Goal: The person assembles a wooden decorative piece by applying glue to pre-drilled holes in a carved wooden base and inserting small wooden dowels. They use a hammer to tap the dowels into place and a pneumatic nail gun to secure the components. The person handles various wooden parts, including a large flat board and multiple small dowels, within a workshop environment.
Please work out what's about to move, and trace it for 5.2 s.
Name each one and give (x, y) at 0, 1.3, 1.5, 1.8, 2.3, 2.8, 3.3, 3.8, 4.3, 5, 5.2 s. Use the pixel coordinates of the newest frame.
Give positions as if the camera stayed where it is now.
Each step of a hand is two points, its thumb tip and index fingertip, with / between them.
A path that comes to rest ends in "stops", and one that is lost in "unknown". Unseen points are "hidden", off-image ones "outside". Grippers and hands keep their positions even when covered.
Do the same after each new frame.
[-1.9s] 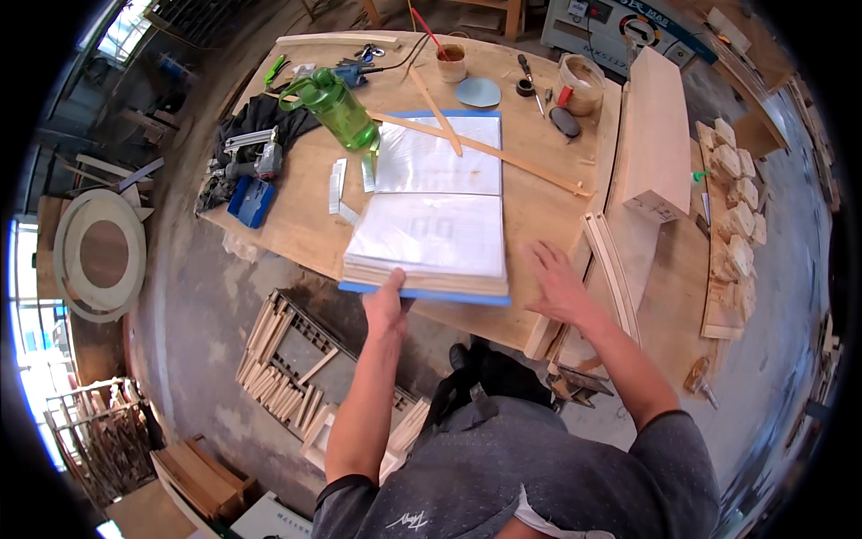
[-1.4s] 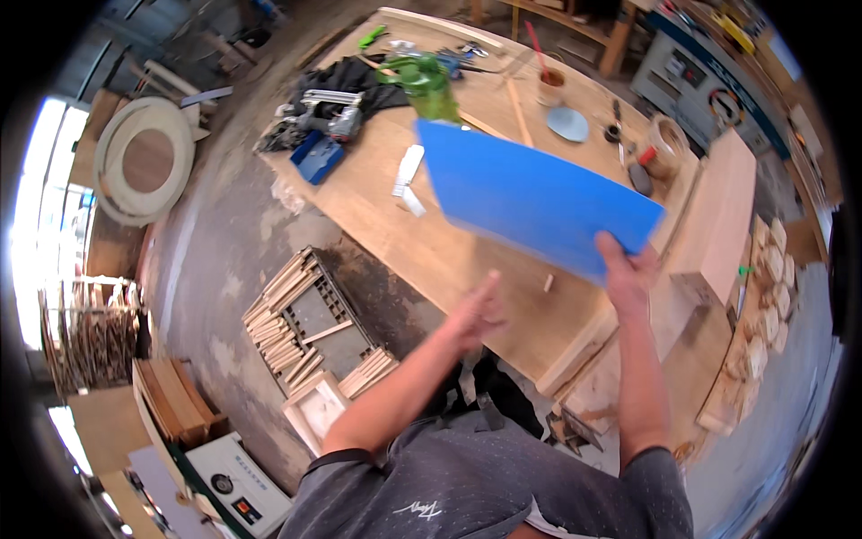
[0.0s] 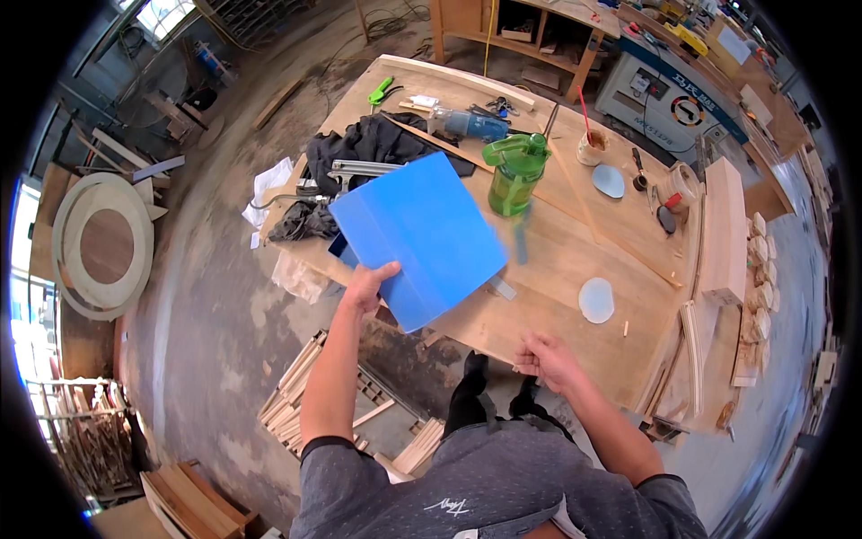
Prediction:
blue binder: (418, 240) (445, 241) stops
grey pneumatic nail gun: (353, 178) (286, 175) (320, 244) (506, 359) (618, 293) (613, 288) (621, 300) stops
small wooden corner block with holes: (761, 325) (761, 325) (761, 325) (761, 325) (761, 325) (761, 325) (766, 356) (759, 362) (729, 400) (680, 364) (679, 367)
left hand: (398, 262)/(392, 254) (282, 214)/(280, 193) (312, 291)/(309, 263) (489, 395)/(491, 373) (612, 319)/(600, 305) (615, 308)/(606, 290) (674, 397)/(673, 380) (704, 404)/(700, 388) (730, 407)/(725, 399) (683, 360)/(678, 355) (681, 363)/(675, 358)
right hand: (528, 336)/(522, 344) (552, 385)/(549, 392) (551, 390)/(549, 393) (582, 407)/(577, 406) (659, 466)/(656, 461) (684, 452)/(680, 448) (754, 366)/(769, 356) (749, 374)/(761, 363) (728, 417)/(735, 391) (721, 325)/(719, 321) (721, 289)/(729, 283)

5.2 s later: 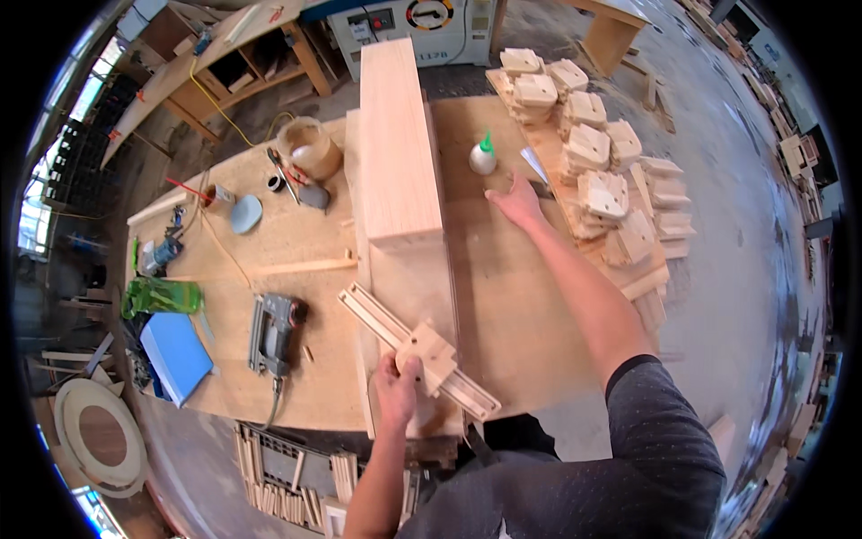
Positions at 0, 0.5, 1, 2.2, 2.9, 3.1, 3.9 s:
small wooden corner block with holes: (427, 357) (411, 355) (422, 302) (434, 355) (432, 359) (435, 362) (438, 363)
white glue bottle with green nozzle: (483, 159) (474, 195) (564, 298) (459, 426) (425, 430) (418, 426) (416, 426)
pair of long grooved wooden strips: (418, 353) (418, 353) (437, 302) (415, 297) stops
left hand: (414, 357)/(410, 351) (401, 360)/(399, 353) (419, 313)/(414, 305) (427, 396)/(408, 367) (415, 398)/(403, 378) (413, 402)/(401, 381) (420, 405)/(407, 385)
right hand: (490, 195)/(511, 173) (459, 214)/(474, 195) (549, 295)/(553, 269) (487, 395)/(487, 350) (461, 400)/(462, 361) (458, 395)/(460, 352) (456, 390)/(459, 354)

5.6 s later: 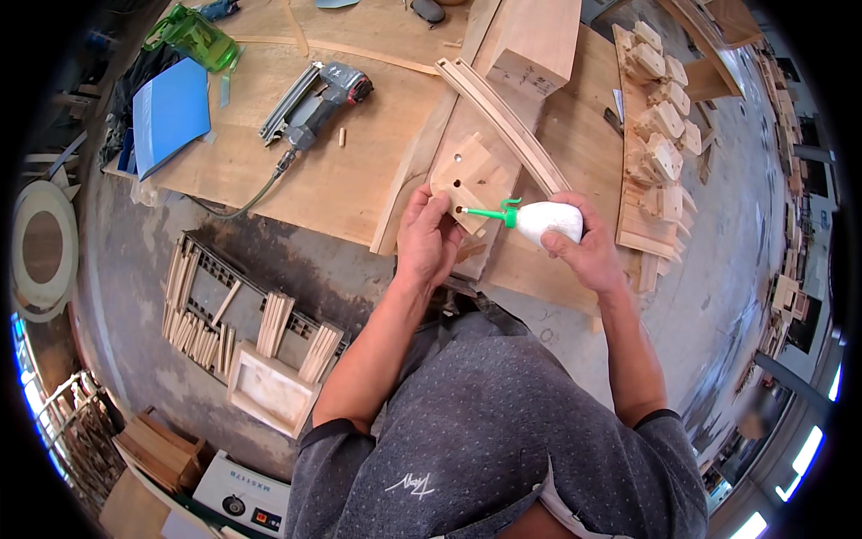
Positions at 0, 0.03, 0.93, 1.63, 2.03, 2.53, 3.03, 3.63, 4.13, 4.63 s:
small wooden corner block with holes: (470, 182) (471, 182) (472, 184) (377, 174) (342, 186) (349, 181) stops
white glue bottle with green nozzle: (547, 222) (546, 223) (534, 228) (560, 218) (600, 224) (653, 265) (664, 302) (660, 245) (616, 264) (592, 242)
left hand: (445, 192)/(449, 182) (445, 192)/(449, 182) (451, 196)/(453, 187) (363, 184)/(367, 174) (323, 190)/(324, 186) (533, 177)/(542, 156) (617, 228)/(621, 212) (531, 253)/(528, 234) (584, 260)/(577, 241) (564, 237)/(557, 212)
right hand: (544, 237)/(551, 202) (543, 238)/(550, 203) (526, 244)/(540, 208) (568, 229)/(559, 201) (594, 241)/(584, 214) (630, 280)/(623, 252) (647, 320)/(641, 294) (627, 253)/(618, 225) (569, 263)/(580, 236) (548, 349)/(548, 339)

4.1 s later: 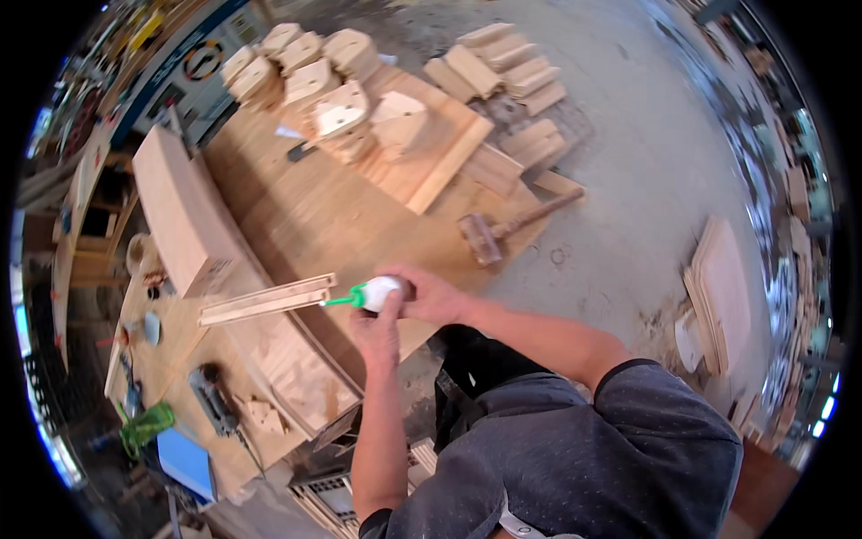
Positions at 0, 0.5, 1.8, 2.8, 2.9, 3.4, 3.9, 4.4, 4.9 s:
white glue bottle with green nozzle: (382, 292) (389, 266) (382, 280) (382, 280) (382, 280) (382, 280) (393, 259) (336, 331) (264, 402)
fluted V-shaped wooden piece: (535, 81) (535, 81) (532, 73) (512, 484) (495, 532) outside (287, 432) (297, 386) (279, 394)
left hand: (396, 291)/(381, 281) (392, 270)/(365, 264) (529, 347)/(517, 359) (510, 401)/(488, 462) (483, 432)/(472, 498) (317, 472)/(243, 491) (355, 391)/(282, 362) (357, 348)/(278, 338) (355, 351)/(274, 332)
right hand: (388, 312)/(378, 275) (520, 323)/(514, 313) (528, 92)/(527, 95) (596, 330)/(536, 321) (568, 391)/(524, 381) (412, 332)/(427, 311) (391, 265)/(403, 240) (393, 321)/(350, 245) (324, 377)/(285, 324)

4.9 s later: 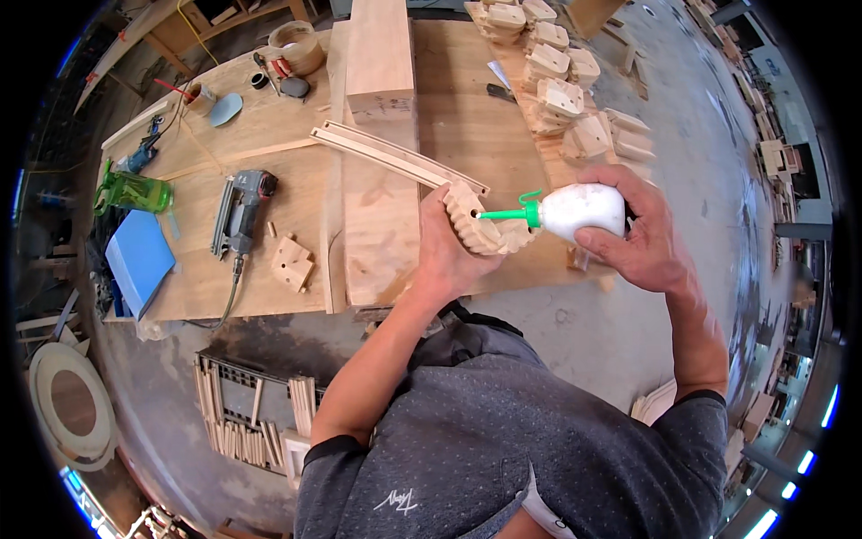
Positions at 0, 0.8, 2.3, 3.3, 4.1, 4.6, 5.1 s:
white glue bottle with green nozzle: (579, 212) (559, 212) (633, 250) (568, 180) (504, 157) stops
left hand: (505, 250)/(452, 186) (504, 245)/(452, 188) (504, 250)/(449, 188) (498, 256)/(443, 191) (269, 231)/(264, 234) (265, 195)/(267, 198) (326, 146)/(324, 139)
right hand: (583, 234)/(584, 185) (574, 239)/(569, 185) (619, 267)/(628, 223) (575, 191)/(568, 168) (505, 169)/(517, 151) (582, 228)/(596, 212) (605, 304)/(610, 303)

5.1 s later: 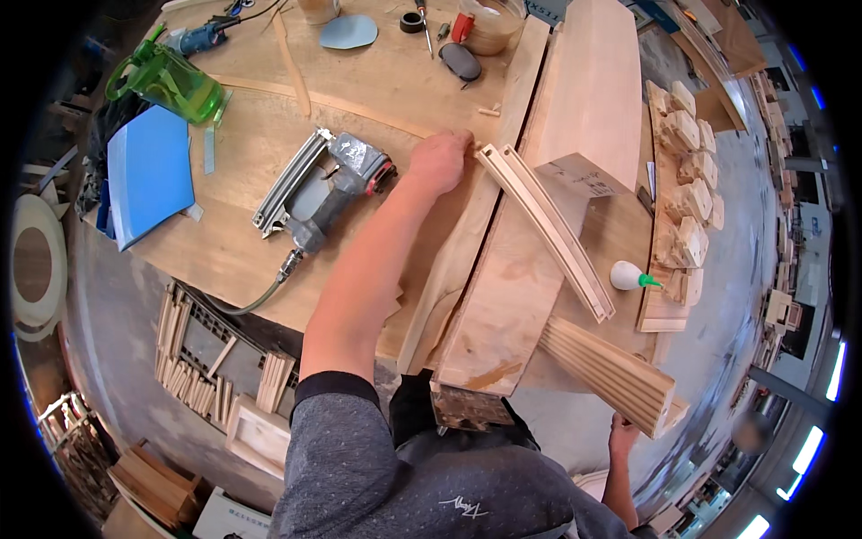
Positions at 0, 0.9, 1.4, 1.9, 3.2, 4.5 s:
fluted V-shaped wooden piece: (617, 377) (617, 377) (617, 377) (617, 377) (628, 383) (636, 397)
small wooden dowel: (475, 144) (454, 125) (622, 325) (648, 390) hidden (645, 365)
left hand: (463, 156)/(462, 145) (455, 136)/(455, 145) (626, 350)/(634, 343) (662, 400)/(659, 393) (625, 395)/(644, 346) (613, 368)/(619, 343)
right hand: (618, 414)/(622, 414) (603, 408)/(606, 404) (626, 375)/(638, 363) (618, 379)/(627, 367) (671, 449)/(699, 405) (695, 437)/(711, 403)

